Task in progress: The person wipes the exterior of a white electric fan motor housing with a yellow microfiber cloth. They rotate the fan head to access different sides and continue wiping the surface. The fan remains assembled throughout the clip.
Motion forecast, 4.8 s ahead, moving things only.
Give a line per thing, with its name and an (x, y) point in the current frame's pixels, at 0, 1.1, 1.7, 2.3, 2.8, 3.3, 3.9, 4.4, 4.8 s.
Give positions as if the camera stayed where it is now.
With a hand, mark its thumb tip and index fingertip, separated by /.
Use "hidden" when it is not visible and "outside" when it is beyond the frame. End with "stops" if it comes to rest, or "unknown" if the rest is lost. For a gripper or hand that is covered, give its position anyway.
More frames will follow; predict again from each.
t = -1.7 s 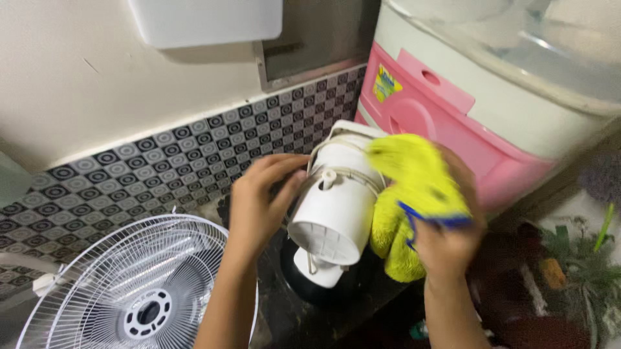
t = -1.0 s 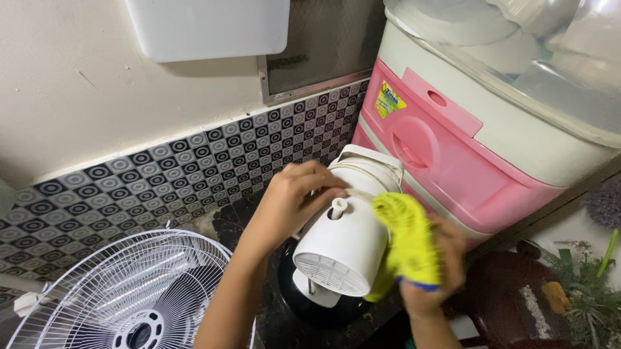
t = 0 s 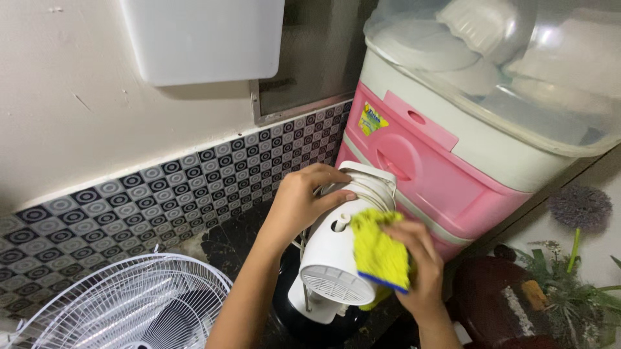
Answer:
yellow microfiber cloth with blue trim: (380, 250) (351, 188) (364, 200) (402, 224) (391, 245) (396, 271) (347, 234) (391, 274) (364, 240)
white electric fan body with black base: (342, 238) (345, 244) (344, 244) (352, 239) (347, 247) (347, 248) (342, 263) (336, 255) (329, 254)
cream power cord with plug: (367, 188) (385, 259) (323, 219) (369, 222) (332, 213) (360, 205) (344, 196) (354, 197) (335, 202)
left hand: (350, 198)/(346, 181) (349, 229)/(333, 216) (350, 230)/(338, 213) (356, 229)/(334, 222) (333, 218)/(336, 204) (343, 206)/(344, 197) (337, 200)/(339, 189) (336, 198)/(336, 188) (325, 280)/(303, 244)
right hand: (376, 257)/(387, 227) (364, 209)/(352, 183) (368, 214)/(365, 188) (398, 231)/(402, 214) (390, 269)/(394, 235) (402, 259)/(406, 246) (339, 252)/(343, 208) (381, 273)/(380, 250) (358, 259)/(362, 217)

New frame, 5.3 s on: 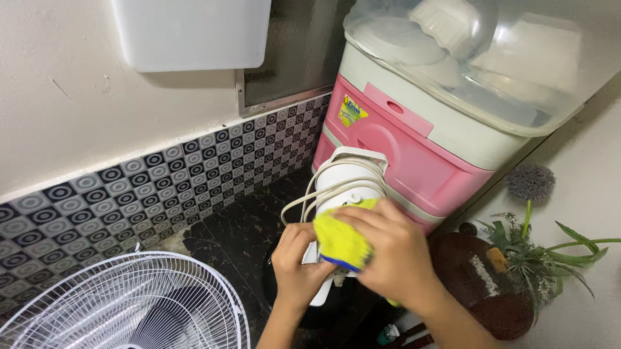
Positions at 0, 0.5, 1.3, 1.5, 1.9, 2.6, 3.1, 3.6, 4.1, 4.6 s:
yellow microfiber cloth with blue trim: (342, 238) (388, 231) (407, 249) (423, 222) (402, 175) (340, 169) (382, 176) (362, 170) (336, 176) (369, 164)
white electric fan body with black base: (342, 208) (348, 218) (358, 212) (357, 213) (360, 219) (349, 221) (354, 218) (352, 219) (354, 224) (353, 219)
cream power cord with plug: (340, 184) (340, 184) (340, 184) (359, 179) (353, 189) (333, 195) stops
left hand: (342, 249)/(322, 233) (352, 251)/(330, 230) (350, 252)/(328, 221) (340, 193)/(324, 166) (342, 206)/(341, 187) (326, 168)/(335, 154) stops
right hand: (359, 257)/(342, 217) (370, 237)/(368, 201) (407, 243)/(394, 230) (432, 202)/(440, 187) (392, 181)/(406, 150) (350, 185)/(337, 155) (391, 190)/(390, 164) (382, 180)/(363, 154) (349, 179)/(339, 163) (371, 157)/(358, 138)

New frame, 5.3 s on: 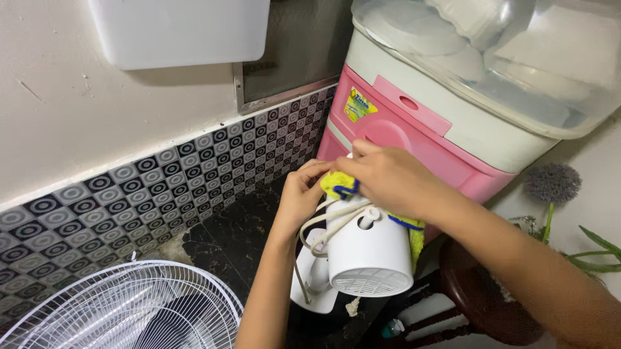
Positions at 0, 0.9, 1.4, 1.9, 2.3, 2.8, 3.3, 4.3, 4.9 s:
yellow microfiber cloth with blue trim: (342, 186) (365, 183) (407, 199) (373, 186) (349, 187) (420, 183) (386, 178) (358, 177) (394, 190)
right hand: (360, 183)/(338, 168) (388, 195)/(372, 169) (420, 212)/(410, 180) (399, 191)/(377, 169) (364, 191)/(354, 174) (435, 168)/(420, 145) (411, 177)/(376, 151) (371, 181)/(350, 163) (415, 196)/(389, 171)

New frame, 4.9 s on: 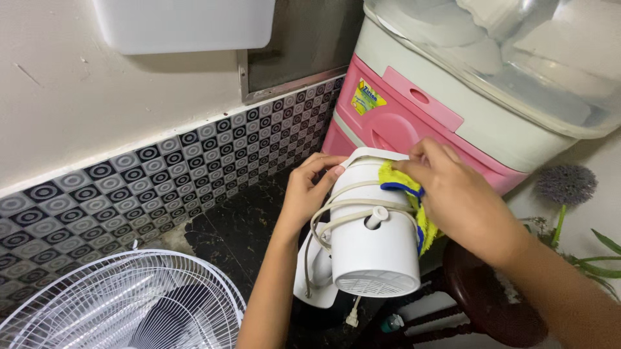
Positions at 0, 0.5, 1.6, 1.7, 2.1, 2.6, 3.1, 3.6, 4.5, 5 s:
yellow microfiber cloth with blue trim: (403, 186) (407, 209) (410, 199) (411, 199) (402, 197) (402, 186) (404, 183) (412, 192) (416, 220) (410, 208)
white electric fan body with black base: (369, 231) (371, 233) (365, 235) (366, 236) (367, 235) (365, 234) (368, 231) (370, 232) (354, 230) (364, 230)
left hand: (341, 170)/(346, 161) (340, 171)/(345, 161) (341, 173)/(344, 161) (341, 172)/(344, 160) (340, 171)/(344, 162) (341, 169)/(345, 160) (358, 177)/(387, 156) (357, 179)/(388, 157) (335, 171)/(348, 131) (351, 174)/(358, 125)
right hand: (425, 193)/(398, 166) (367, 165)/(363, 157) (348, 172)/(364, 154) (360, 167)/(357, 148) (368, 159)/(365, 152) (407, 175)/(398, 150) (410, 179)/(415, 144) (414, 179)/(417, 139) (361, 150)/(354, 138) (412, 177)/(424, 140)

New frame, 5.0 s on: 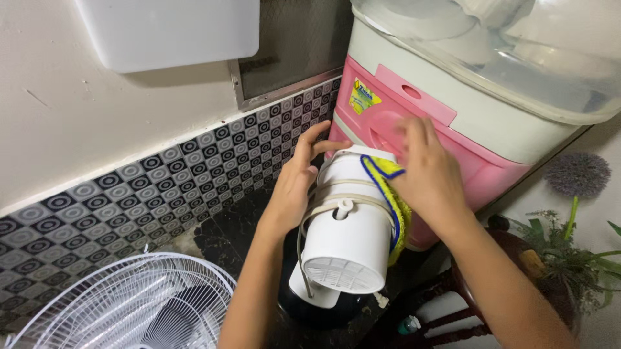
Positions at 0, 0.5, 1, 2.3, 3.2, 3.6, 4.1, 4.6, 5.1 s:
yellow microfiber cloth with blue trim: (393, 199) (422, 217) (461, 297) (382, 277) (328, 324) outside outside stops
white electric fan body with black base: (346, 223) (359, 221) (359, 221) (353, 218) (341, 234) (341, 234) (341, 234) (355, 213) (348, 216)
left hand: (322, 168)/(329, 119) (338, 229)/(333, 208) (424, 310)/(429, 281) (358, 277)/(307, 240) outside outside (317, 318)/(296, 298) (329, 276)/(316, 266) (324, 252)/(314, 243)
right hand: (394, 167)/(401, 129) (446, 170)/(446, 168) (523, 301)/(520, 291) (386, 285)/(390, 266) (335, 333)/(338, 314) outside (340, 303)/(341, 295) (352, 262)/(358, 241) (343, 274)/(341, 245)

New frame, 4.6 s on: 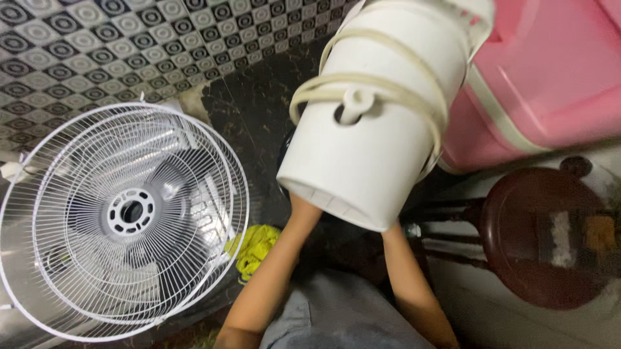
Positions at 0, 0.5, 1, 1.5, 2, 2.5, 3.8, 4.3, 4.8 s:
yellow microfiber cloth with blue trim: (255, 249) (255, 249) (255, 249) (255, 249) (255, 249) (255, 249) (255, 249) (265, 261) (270, 251)
white electric fan body with black base: (374, 121) (357, 124) (346, 126) (350, 91) (362, 84) (364, 85) (369, 89) (382, 109) (382, 109)
cream power cord with plug: (369, 85) (369, 85) (369, 85) (316, 116) (331, 102) (342, 107) (315, 94) stops
left hand: (328, 183)/(317, 169) (322, 159)/(315, 145) (318, 165)/(307, 151) (317, 184)/(312, 171) (328, 197)/(332, 189) (308, 131)/(312, 119) (316, 169)/(316, 140) (269, 247)/(270, 222) (256, 267)/(259, 246)
right hand: (356, 177)/(372, 156) (341, 188)/(351, 154) (320, 183)/(329, 153) (315, 147)/(331, 142) (325, 149)/(334, 133) (322, 149)/(331, 132) (323, 135)/(342, 132) (278, 257)/(275, 237) (277, 256)/(276, 240)

